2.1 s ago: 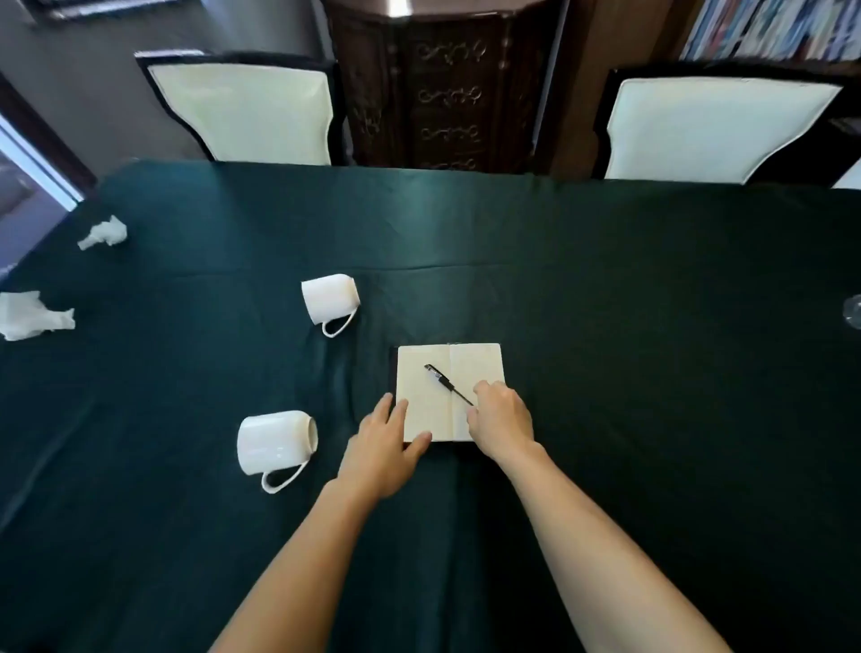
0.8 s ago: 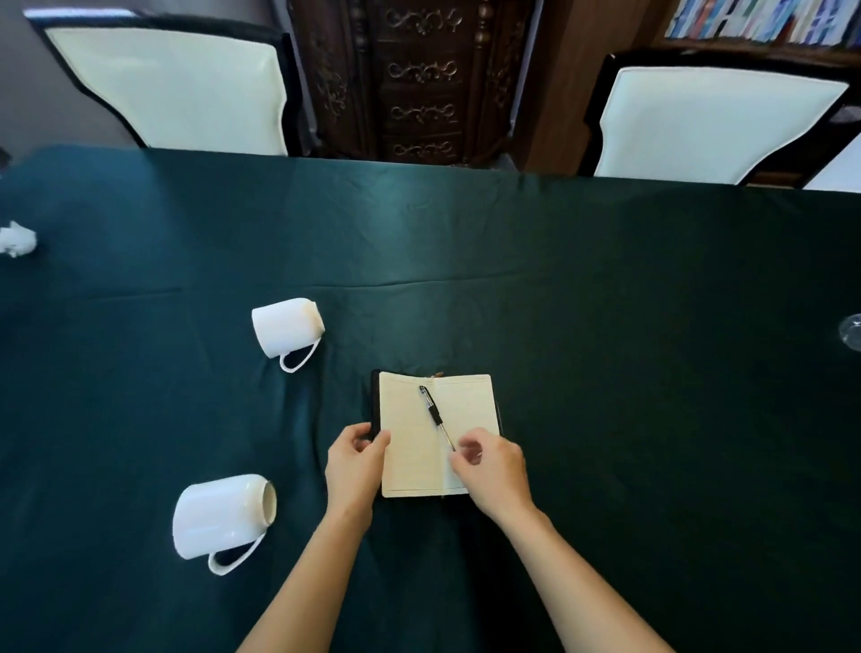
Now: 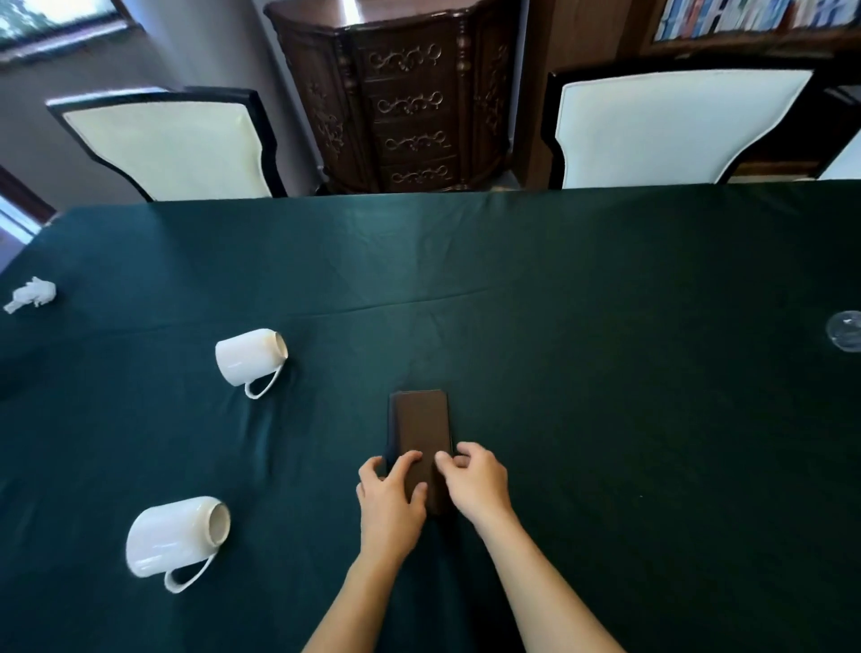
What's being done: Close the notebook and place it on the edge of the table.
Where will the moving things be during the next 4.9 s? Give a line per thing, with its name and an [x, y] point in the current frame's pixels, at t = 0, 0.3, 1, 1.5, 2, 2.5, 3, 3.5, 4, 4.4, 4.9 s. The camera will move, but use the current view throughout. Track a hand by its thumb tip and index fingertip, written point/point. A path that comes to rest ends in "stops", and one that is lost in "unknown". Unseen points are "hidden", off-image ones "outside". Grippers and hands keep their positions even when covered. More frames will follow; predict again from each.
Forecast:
brown leather notebook: [421, 447] [411, 487] outside hidden hidden hidden hidden hidden outside outside outside
left hand: [424, 487]/[416, 453] [411, 525]/[377, 476] outside unknown
right hand: [443, 452]/[459, 445] [422, 492]/[430, 482] outside unknown

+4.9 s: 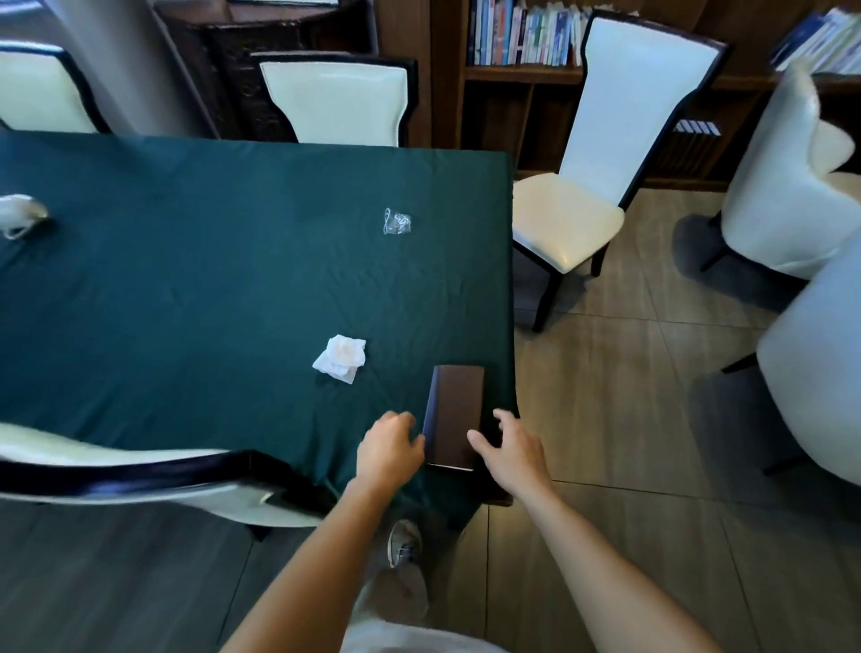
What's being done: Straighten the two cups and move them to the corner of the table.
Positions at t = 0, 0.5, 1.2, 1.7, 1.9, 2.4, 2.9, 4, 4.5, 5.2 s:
left hand: [418, 435]/[408, 429] [266, 333]/[230, 298] outside outside outside outside outside outside outside outside/[6, 223]
right hand: [470, 430]/[496, 410] [368, 293]/[407, 241] outside outside outside outside outside outside outside [1, 226]/outside

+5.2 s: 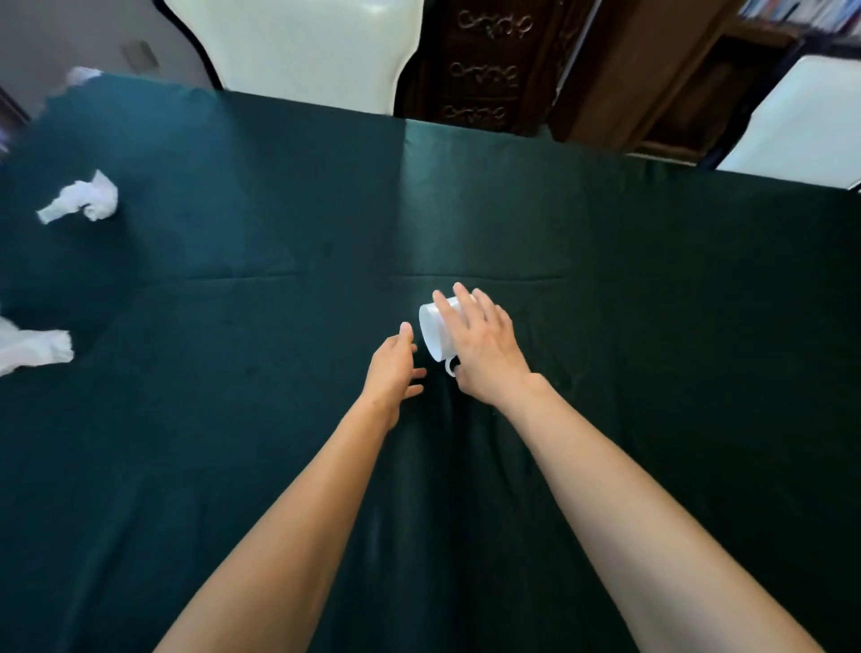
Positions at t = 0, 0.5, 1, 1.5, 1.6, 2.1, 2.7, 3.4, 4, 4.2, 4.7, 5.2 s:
white cup: [444, 329] [456, 350] [556, 637] outside outside outside outside outside hidden hidden outside outside
left hand: [405, 325]/[411, 336] [428, 358]/[452, 378] outside outside outside outside outside outside unknown
right hand: [460, 364]/[445, 291] [440, 388]/[473, 333] outside/[572, 621] outside outside outside outside outside unknown

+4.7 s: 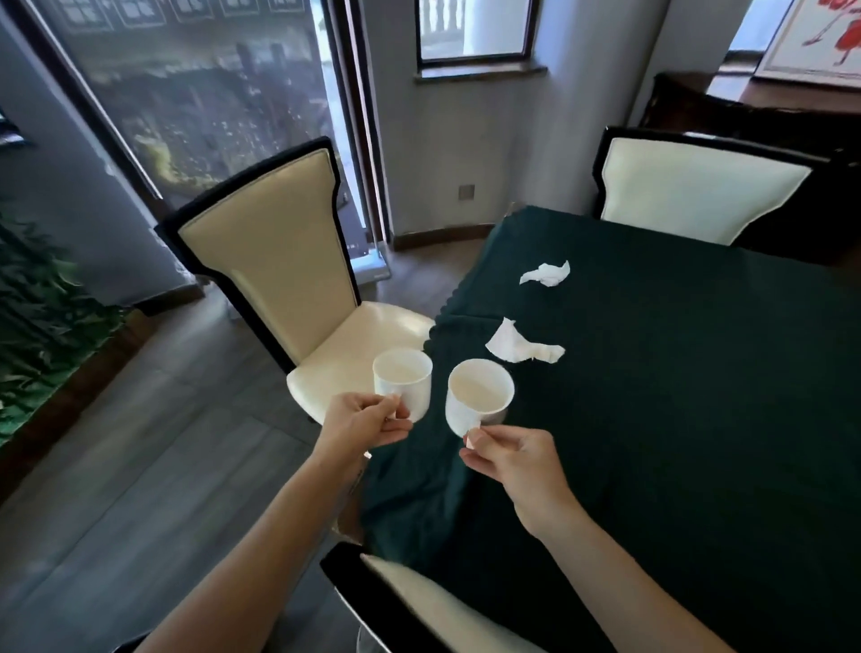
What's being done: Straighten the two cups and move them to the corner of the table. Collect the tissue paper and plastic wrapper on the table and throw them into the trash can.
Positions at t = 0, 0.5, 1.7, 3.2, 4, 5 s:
white cup: [402, 382] [420, 433] [407, 448] [407, 448] [407, 448] hidden
white cup: [479, 394] [462, 453] [463, 466] [463, 466] [463, 466] hidden
crumpled white tissue: [518, 345] [518, 345] [518, 345] [519, 330] [514, 301] hidden
crumpled white tissue: [546, 273] [546, 273] [546, 273] [548, 271] [543, 320] hidden
left hand: [395, 394]/[404, 415] [405, 448]/[412, 463] [382, 441]/[370, 452] [514, 318]/[525, 317] [503, 297]/[515, 293] unknown
right hand: [471, 433]/[466, 433] [446, 485]/[440, 487] [509, 484]/[519, 480] [539, 284]/[538, 277] [544, 336]/[548, 335] unknown

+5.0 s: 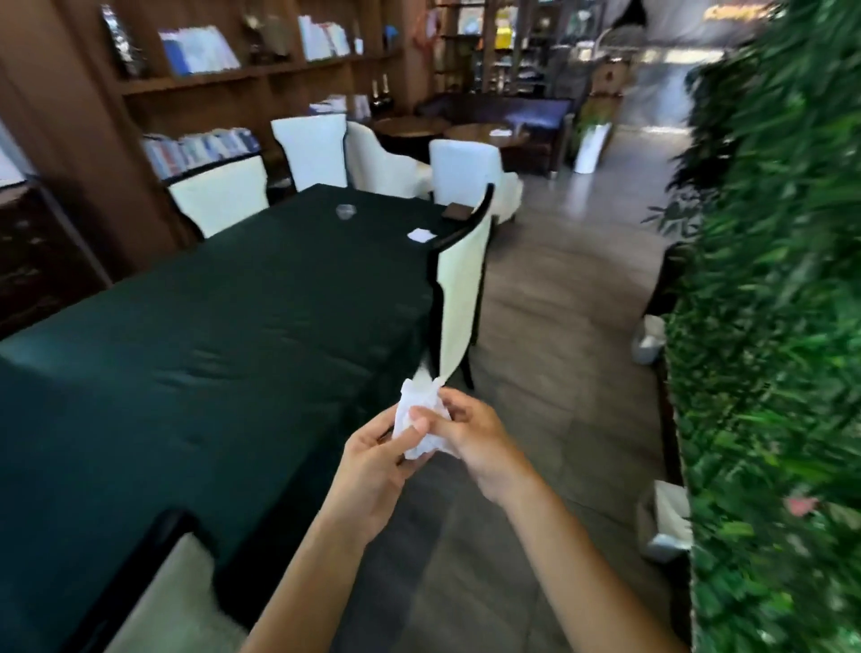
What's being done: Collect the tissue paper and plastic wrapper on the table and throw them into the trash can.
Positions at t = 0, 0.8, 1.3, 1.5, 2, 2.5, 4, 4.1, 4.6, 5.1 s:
crumpled white tissue: [422, 415] [560, 271] [552, 210] [557, 196] [502, 161] [420, 175] [378, 197] [381, 201] [419, 166] [546, 200]
clear plastic wrapper: [346, 211] [346, 211] [346, 211] [346, 211] [346, 211] [346, 211] [351, 216] [359, 216] [424, 168] [538, 197]
left hand: [424, 414]/[437, 402] [553, 267]/[561, 262] [544, 208]/[548, 207] [547, 196]/[553, 190] [494, 163]/[498, 158] [416, 179]/[416, 177] [376, 198]/[372, 199] [377, 203]/[374, 201] [418, 170]/[412, 171] [552, 191]/[531, 207]
right hand: [408, 415]/[409, 408] [588, 272]/[587, 274] [594, 211]/[595, 209] [595, 194]/[594, 192] [519, 175]/[517, 176] [442, 214]/[436, 216] [353, 216]/[347, 218] [359, 215]/[355, 216] [418, 166]/[420, 170] [531, 197]/[520, 197]

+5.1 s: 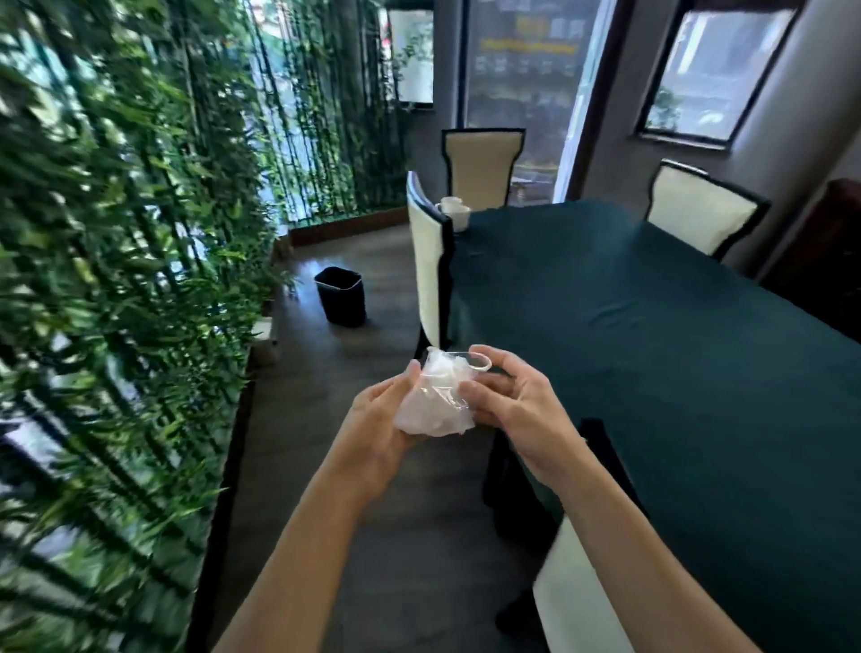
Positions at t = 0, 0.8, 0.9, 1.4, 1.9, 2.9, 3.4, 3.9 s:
crumpled white tissue: [436, 399] [394, 262] [389, 250] [352, 206] [349, 175] [317, 174] [330, 246] [340, 291]
clear plastic wrapper: [449, 386] [397, 247] [392, 236] [353, 193] [349, 165] [318, 167] [331, 242] [339, 286]
left hand: [419, 365]/[448, 378] [386, 247]/[395, 260] [381, 235]/[388, 251] [346, 195]/[353, 207] [343, 172]/[351, 175] [313, 171]/[319, 176] [326, 244]/[329, 244] [333, 283]/[334, 286]
right hand: [461, 386]/[465, 355] [410, 249]/[402, 253] [404, 240]/[397, 244] [363, 195]/[358, 199] [357, 166]/[353, 168] [322, 169]/[320, 174] [334, 247]/[333, 247] [343, 293]/[345, 295]

